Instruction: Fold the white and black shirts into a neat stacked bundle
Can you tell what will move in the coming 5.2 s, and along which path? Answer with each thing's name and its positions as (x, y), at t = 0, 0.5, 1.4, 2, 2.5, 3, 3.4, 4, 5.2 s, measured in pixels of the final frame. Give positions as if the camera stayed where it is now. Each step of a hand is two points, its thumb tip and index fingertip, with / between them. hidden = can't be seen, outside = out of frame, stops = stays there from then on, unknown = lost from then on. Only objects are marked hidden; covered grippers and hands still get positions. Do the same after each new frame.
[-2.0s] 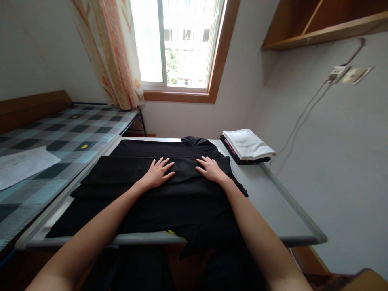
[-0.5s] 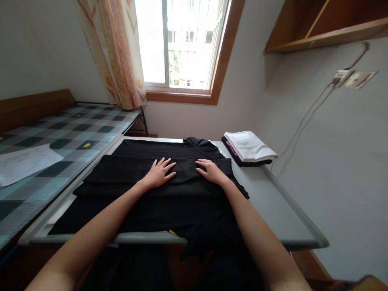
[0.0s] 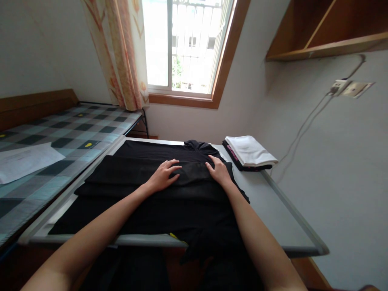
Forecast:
right hand: (207, 163)/(208, 155) (191, 173)/(193, 164) (201, 169)/(205, 163) unknown

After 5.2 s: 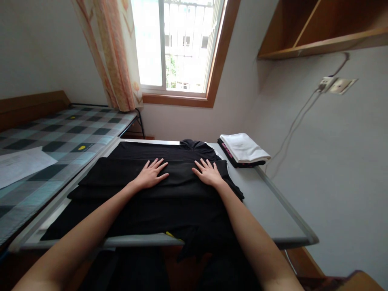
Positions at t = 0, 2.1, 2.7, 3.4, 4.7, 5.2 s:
black folded trousers: (161, 179) (161, 176) (177, 177) (179, 177) stops
left hand: (169, 175)/(168, 163) (109, 161)/(101, 155) (162, 172)/(161, 152) (141, 193)/(142, 195) (167, 191)/(162, 189) (165, 179)/(173, 169)

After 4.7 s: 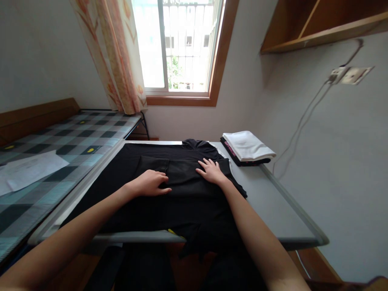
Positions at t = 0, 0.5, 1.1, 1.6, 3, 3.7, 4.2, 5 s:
black folded trousers: (182, 176) (182, 176) (181, 177) (182, 177) (173, 177) (167, 176) stops
left hand: (170, 190)/(164, 188) (167, 178)/(175, 169) (176, 178)/(178, 168) (176, 178)/(178, 168) (175, 174)/(177, 166) (184, 196)/(192, 181) (178, 192)/(191, 184) (154, 163)/(150, 157)
right hand: (196, 169)/(198, 161) (196, 169)/(198, 161) (215, 159)/(219, 155) (223, 163)/(225, 160) (185, 162)/(190, 157) (187, 163)/(187, 158) (186, 166)/(186, 160) (195, 156)/(191, 155)

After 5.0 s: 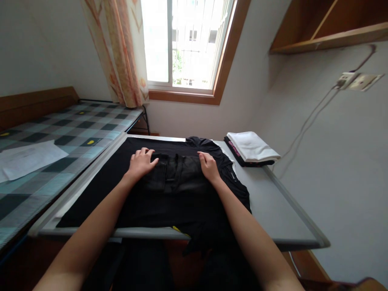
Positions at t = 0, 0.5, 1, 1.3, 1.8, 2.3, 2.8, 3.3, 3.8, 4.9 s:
left hand: (158, 159)/(154, 152) (156, 158)/(147, 150) (151, 154)/(140, 159) (152, 154)/(141, 156) (153, 159)/(144, 157) stops
right hand: (201, 154)/(196, 153) (183, 173)/(181, 162) (203, 161)/(207, 168) (197, 164)/(203, 164) (196, 166)/(200, 159) stops

